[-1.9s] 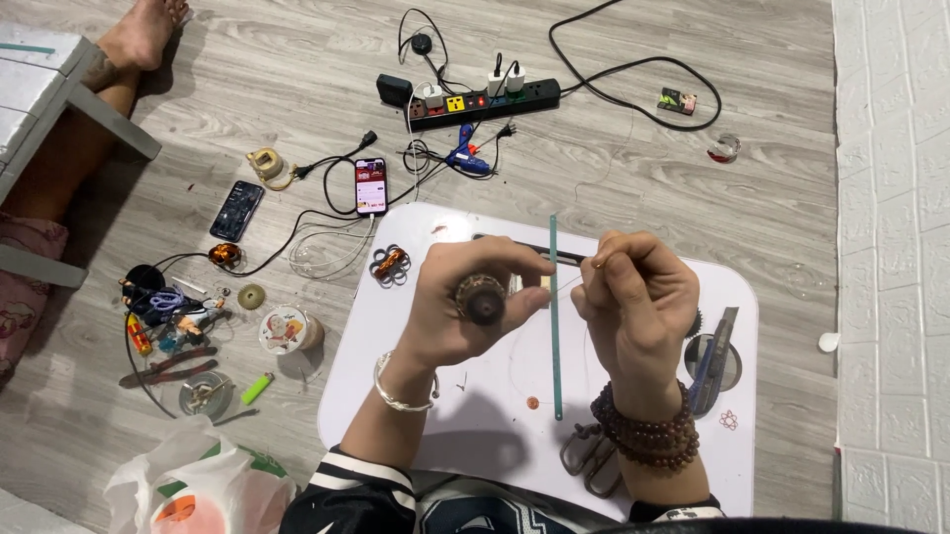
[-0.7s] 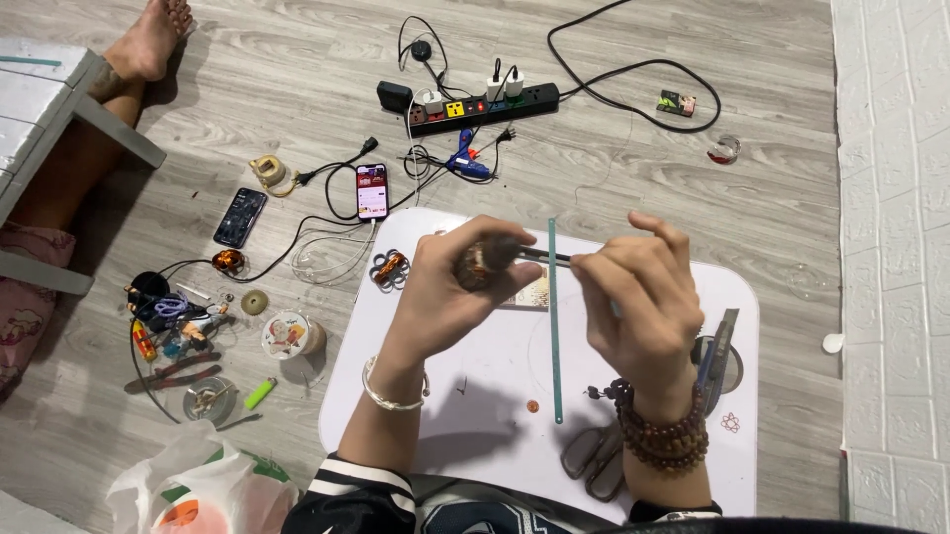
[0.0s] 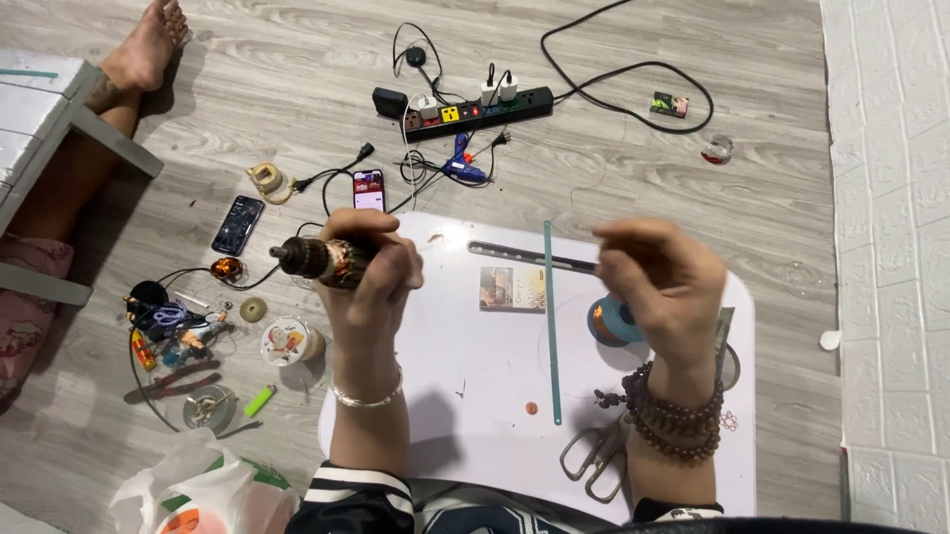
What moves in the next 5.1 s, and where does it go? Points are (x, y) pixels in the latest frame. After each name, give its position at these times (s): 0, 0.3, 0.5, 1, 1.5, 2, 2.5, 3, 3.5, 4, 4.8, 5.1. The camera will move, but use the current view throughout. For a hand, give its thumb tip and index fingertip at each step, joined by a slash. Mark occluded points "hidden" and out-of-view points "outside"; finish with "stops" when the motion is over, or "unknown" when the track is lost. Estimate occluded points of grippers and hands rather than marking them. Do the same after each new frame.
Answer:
motor armature with copper windings: (335, 263) (341, 246) (326, 267) (480, 311) (491, 344) (459, 319) (494, 314) (482, 336) (489, 320) (461, 311) (500, 354) (484, 325)
thin copper wire strand: (572, 231) (573, 236) (572, 235) (571, 271) (565, 305) (577, 314) (571, 289) (554, 305) (541, 298) (544, 306) (546, 308) (546, 300)
left hand: (399, 251)/(395, 223) (398, 213)/(388, 193) (369, 219)/(364, 207) (544, 296)/(550, 283) (545, 319)/(555, 315) (527, 338)/(538, 341) (557, 299)/(565, 286) (543, 317)/(545, 316) (532, 284)/(533, 283) (524, 300)/(528, 288) (544, 302)/(537, 305) (527, 282)/(526, 293)
right hand: (604, 249)/(599, 231) (612, 244)/(609, 243) (607, 241)/(607, 241) (603, 270)/(597, 270) (578, 309)/(573, 300) (615, 302)/(608, 309) (588, 286)/(571, 297) (557, 300)/(545, 318) (549, 294)/(548, 297) (567, 308)/(557, 317) (551, 307)/(541, 312) (558, 303)/(551, 306)

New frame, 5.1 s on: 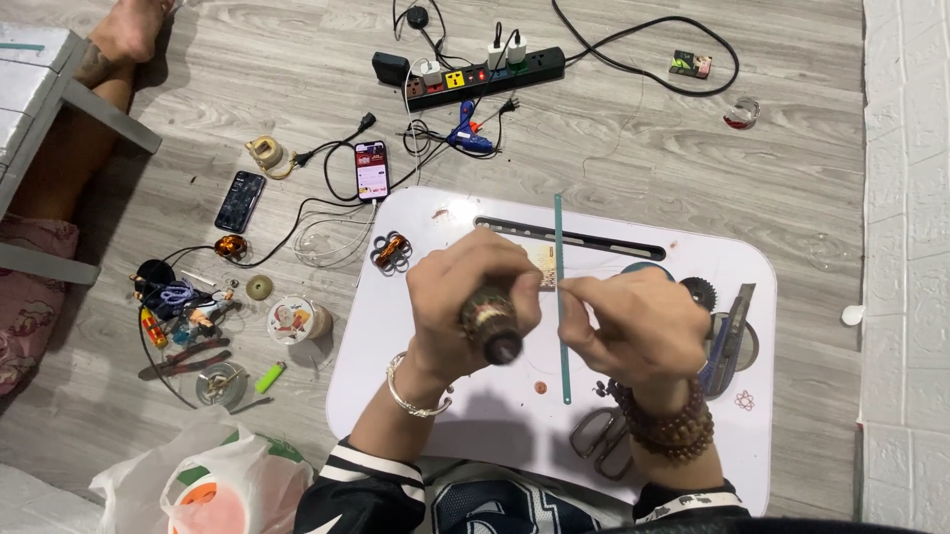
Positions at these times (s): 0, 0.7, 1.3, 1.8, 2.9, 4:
motor armature with copper windings: (488, 314) (485, 271) (499, 331) (491, 300) stops
thin copper wire strand: (555, 285) (584, 287) (544, 290) (518, 300) (529, 351) (528, 350)
left hand: (534, 267)/(534, 279) (527, 299)/(516, 263) (517, 350)/(526, 303) (489, 294)/(507, 294) (509, 349)/(505, 353) (528, 356)/(527, 356)
right hand: (568, 287)/(561, 290) (607, 280)/(595, 285) (555, 274)/(544, 284) (524, 298)/(517, 317) (547, 352)/(534, 347) (532, 361)/(526, 364)

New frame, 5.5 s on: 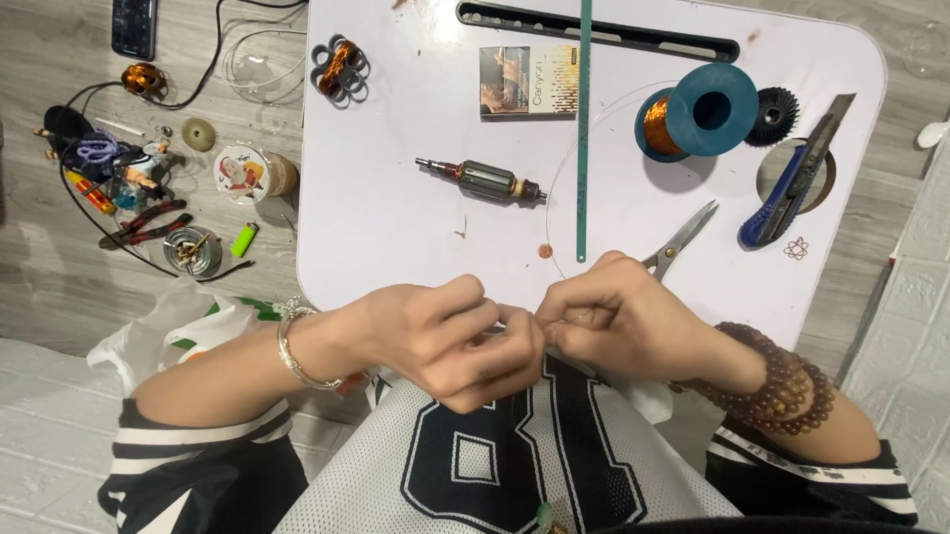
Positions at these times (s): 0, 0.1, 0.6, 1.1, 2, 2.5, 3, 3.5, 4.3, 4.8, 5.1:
metal scissors: (663, 258) (663, 258) (663, 258) (663, 258) (687, 280) (653, 339) (675, 339) (731, 312) (687, 294) stops
thin copper wire strand: (552, 260) (554, 259) (555, 254) (545, 232) (549, 235) (587, 263) (556, 231) (611, 242) (557, 269) (668, 267) (663, 239)
left hand: (525, 330)/(506, 332) (532, 330)/(504, 329) (538, 300)/(511, 307) (444, 239)/(449, 238) (546, 255)/(560, 250) (580, 270)/(580, 278) (671, 288)/(659, 298) (606, 245)/(620, 249) (539, 314)/(547, 305) (512, 193)/(511, 166) (518, 193)/(520, 131)
right hand: (554, 335)/(536, 350) (555, 337)/(537, 355) (552, 320)/(535, 336) (559, 281)/(536, 286) (674, 318)/(698, 327) (616, 393)/(617, 346) (625, 413)/(630, 366) (705, 325)/(718, 326) (570, 320)/(563, 312) (692, 282)/(687, 268) (683, 254)/(681, 245)

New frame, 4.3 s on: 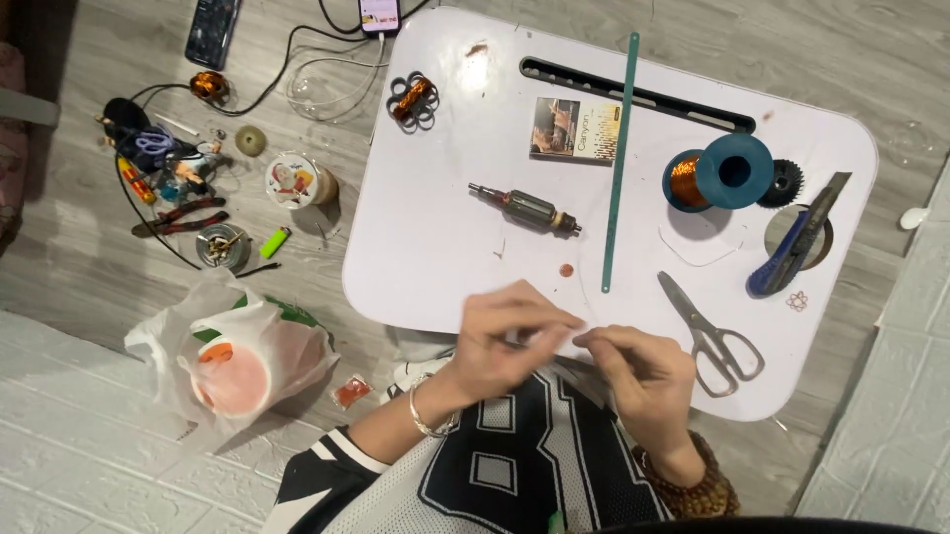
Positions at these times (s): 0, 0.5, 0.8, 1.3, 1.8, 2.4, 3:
motor armature with copper windings: (528, 209) (530, 214) (547, 204) (615, 228) (654, 249) (666, 255) (674, 247)
thin copper wire strand: (583, 297) (687, 304) (692, 275) (670, 274) (690, 280) (683, 264) (679, 281)
left hand: (565, 335)/(575, 328) (541, 226)/(544, 202) (564, 222)/(576, 170) (595, 260)/(651, 173) (644, 298)/(715, 186) (668, 314)/(737, 177) (665, 293)/(742, 177)
right hand: (589, 346)/(583, 339) (708, 320)/(704, 307) (709, 290)/(709, 282) (681, 292)/(691, 289) (704, 298)/(711, 289) (685, 272)/(707, 269) (685, 297)/(699, 286)

